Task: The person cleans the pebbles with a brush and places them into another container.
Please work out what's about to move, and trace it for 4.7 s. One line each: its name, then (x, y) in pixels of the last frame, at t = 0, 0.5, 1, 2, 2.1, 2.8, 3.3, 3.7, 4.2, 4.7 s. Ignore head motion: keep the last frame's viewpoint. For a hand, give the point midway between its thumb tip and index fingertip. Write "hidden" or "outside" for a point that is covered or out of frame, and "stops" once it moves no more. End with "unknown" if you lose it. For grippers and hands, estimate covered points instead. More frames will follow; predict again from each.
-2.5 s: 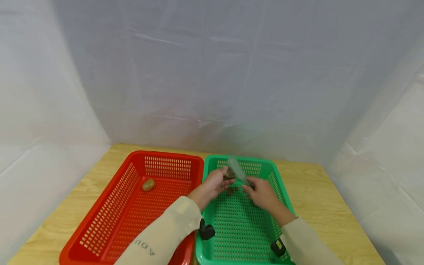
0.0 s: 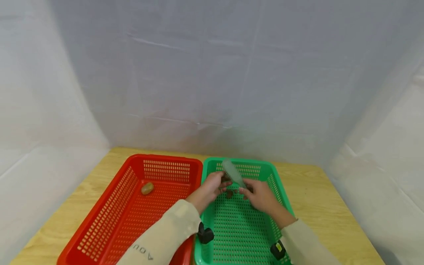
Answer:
pale green scrub brush: (237, 178) (241, 178) (244, 176) (242, 177) (242, 177) (245, 177) (247, 174) (241, 177) (244, 178) (245, 177)

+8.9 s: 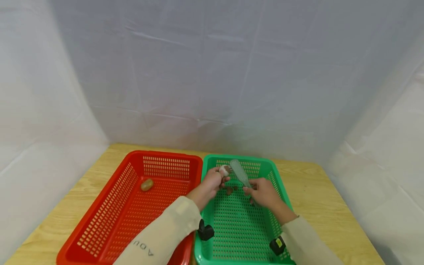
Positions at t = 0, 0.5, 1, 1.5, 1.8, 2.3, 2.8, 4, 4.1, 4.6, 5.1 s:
right hand: (238, 188) (239, 186) (240, 181) (236, 184) (238, 185) (241, 185) (235, 182) (235, 179) (235, 180) (237, 181) (244, 181)

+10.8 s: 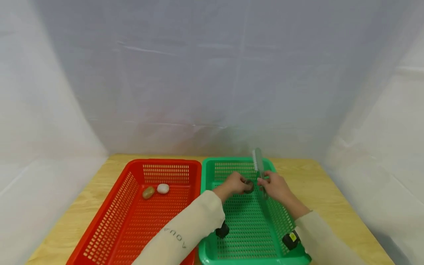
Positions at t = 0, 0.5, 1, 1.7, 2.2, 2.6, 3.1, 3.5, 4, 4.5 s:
pale green scrub brush: (261, 168) (248, 171) (242, 177) (244, 177) (241, 177) (241, 179) (241, 180) (242, 180) (243, 179) (244, 176)
dark gray pebble: (248, 187) (238, 178) (233, 177) stops
left hand: (242, 187) (232, 174) (229, 175) (227, 176) stops
right hand: (252, 177) (242, 180) (237, 185) (240, 187) (236, 186) (237, 189) (237, 189) (238, 189) (238, 188) (237, 183)

